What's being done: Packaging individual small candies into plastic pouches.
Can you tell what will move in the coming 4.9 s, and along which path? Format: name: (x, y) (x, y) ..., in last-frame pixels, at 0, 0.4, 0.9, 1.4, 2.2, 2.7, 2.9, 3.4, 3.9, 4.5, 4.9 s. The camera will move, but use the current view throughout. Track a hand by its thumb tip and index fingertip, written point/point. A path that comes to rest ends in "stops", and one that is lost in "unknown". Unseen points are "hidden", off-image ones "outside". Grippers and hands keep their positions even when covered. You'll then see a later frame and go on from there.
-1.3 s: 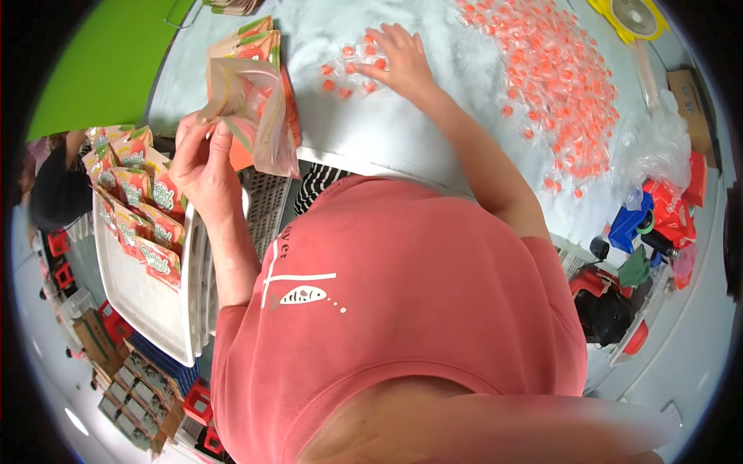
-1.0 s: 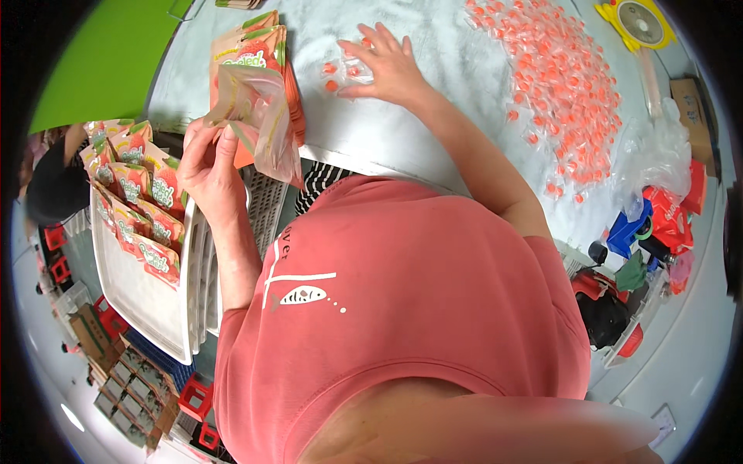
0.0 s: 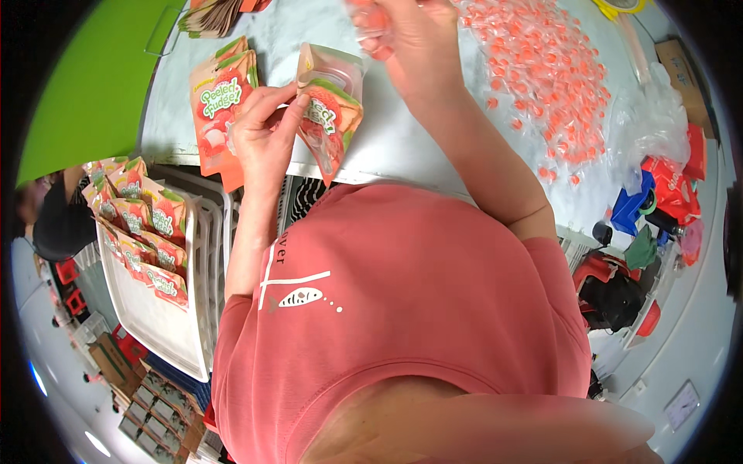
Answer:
orange Peeled Fudge pouch: (330, 111) (332, 117) (338, 114) (279, 123) (298, 136) (346, 154) (352, 159) (367, 163) (372, 173) (363, 166) (365, 159)
handful of wrapped orange candies: (371, 27) (346, 45) (312, 80) (286, 111) (297, 108) hidden hidden hidden hidden hidden hidden
left hand: (305, 99)/(301, 85) (309, 100)/(304, 85) (311, 106)/(306, 91) (252, 142)/(243, 129) (268, 142)/(259, 128) (317, 134)/(312, 119) (333, 136)/(332, 118) (347, 149)/(345, 128) (372, 151)/(385, 136) (345, 139)/(361, 133) (334, 139)/(354, 133)
right hand: outside (321, 29)/(317, 22) (325, 26)/(312, 21) outside (342, 54)/(338, 48) (354, 126)/(351, 112) (357, 143)/(356, 127) (401, 154)/(399, 142) (392, 203)/(390, 184) (386, 198)/(382, 174) (394, 194)/(390, 169)

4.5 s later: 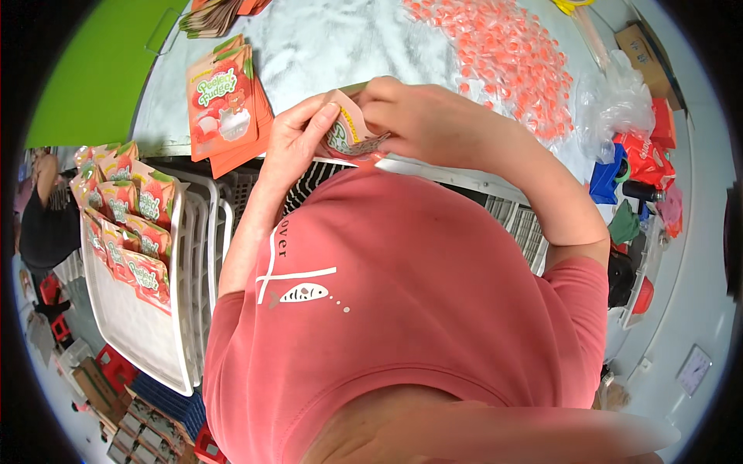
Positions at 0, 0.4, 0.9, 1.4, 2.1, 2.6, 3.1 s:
orange Peeled Fudge pouch: (352, 130) (354, 123) (359, 119) (367, 126) (372, 129) (380, 133) (389, 148)
left hand: (335, 107)/(349, 105) (325, 108)/(342, 107) (319, 106)/(333, 103) (340, 113)/(348, 101) (343, 114)/(355, 101) (350, 107)/(354, 97) (383, 133)/(383, 131)
right hand: (376, 155)/(370, 136) (383, 149)/(378, 129) (404, 113)/(405, 92) (395, 123)/(398, 114) (397, 145)/(381, 118) (406, 115)/(404, 102) (393, 137)/(398, 128)

